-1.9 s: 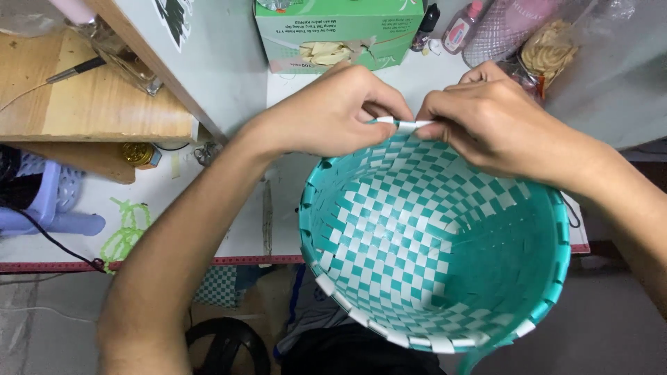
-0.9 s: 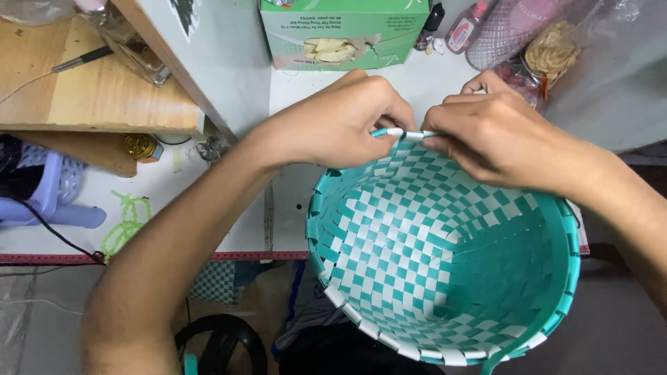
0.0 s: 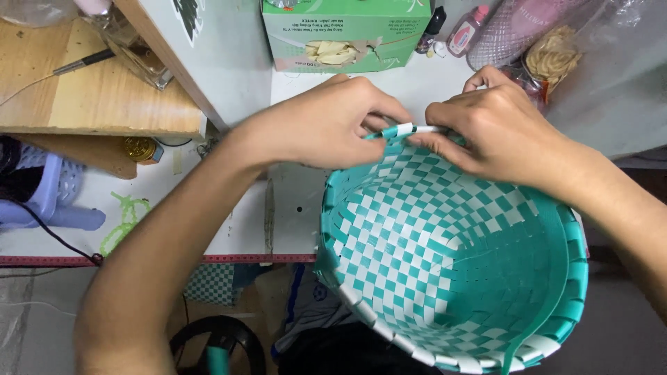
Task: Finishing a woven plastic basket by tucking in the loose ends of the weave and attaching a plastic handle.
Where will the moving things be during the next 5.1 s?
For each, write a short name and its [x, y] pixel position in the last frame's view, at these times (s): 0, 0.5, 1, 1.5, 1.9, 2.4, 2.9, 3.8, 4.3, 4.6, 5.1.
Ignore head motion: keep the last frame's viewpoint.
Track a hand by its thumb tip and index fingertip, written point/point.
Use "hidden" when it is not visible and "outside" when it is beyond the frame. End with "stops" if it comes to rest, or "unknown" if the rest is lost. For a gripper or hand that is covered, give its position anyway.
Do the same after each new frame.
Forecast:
teal and white woven plastic basket: [452, 248] [440, 251] [436, 254] [440, 252] [436, 250] [442, 250] [442, 253] [438, 256] [441, 260] [440, 261] [429, 264]
left hand: [370, 141]/[420, 147] [372, 133]/[410, 150] [403, 137]/[411, 153] [405, 129]/[411, 147] [403, 124]/[405, 151] [378, 135]/[404, 141] [382, 134]/[406, 139] [385, 136]/[408, 135] [384, 139]/[412, 135] [392, 139]/[416, 136] [386, 142]/[350, 139]
right hand: [414, 143]/[437, 134] [415, 136]/[431, 133] [406, 141]/[438, 137] [420, 139]/[429, 139] [414, 136]/[434, 135] [418, 150]/[434, 147] [413, 153]/[432, 145] [419, 149]/[429, 142] [423, 158]/[429, 148] [418, 150]/[437, 147] [403, 145]/[420, 135]

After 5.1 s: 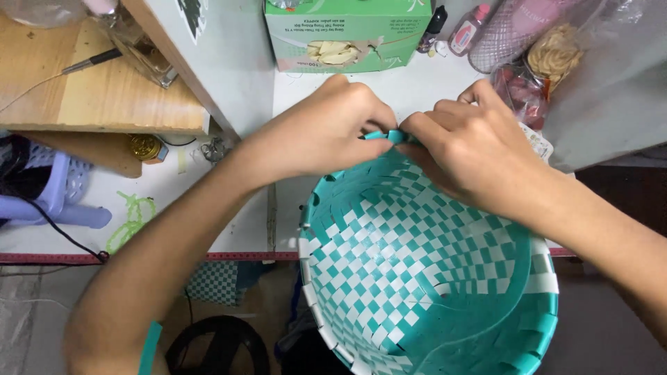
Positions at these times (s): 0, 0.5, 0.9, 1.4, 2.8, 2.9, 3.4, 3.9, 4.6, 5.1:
teal and white woven plastic basket: [428, 260] [426, 261] [425, 264] [428, 264] [406, 260] [405, 259] [412, 264] [414, 268] [426, 270] [423, 268]
left hand: [385, 140]/[349, 137] [372, 136]/[397, 153] [383, 143]/[406, 140] [387, 134]/[408, 131] [357, 148]/[344, 168] [361, 147]/[365, 161] [382, 148]/[393, 154] [385, 152]/[395, 164] [390, 159]/[386, 175] [392, 153]/[390, 166]
right hand: [402, 143]/[419, 133] [410, 144]/[441, 142] [419, 157]/[417, 143] [423, 148]/[437, 143] [409, 140]/[418, 140] [411, 139]/[420, 137] [416, 152]/[437, 145] [421, 150]/[449, 155] [412, 175]/[439, 154] [431, 158]/[440, 152]

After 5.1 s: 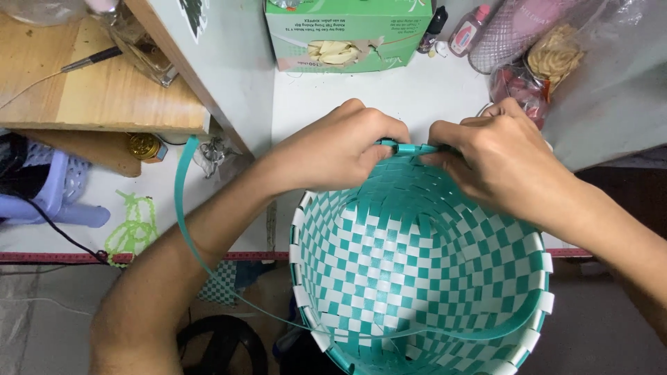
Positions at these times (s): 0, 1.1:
right hand: [429, 159]/[438, 153] [415, 173]/[433, 152]

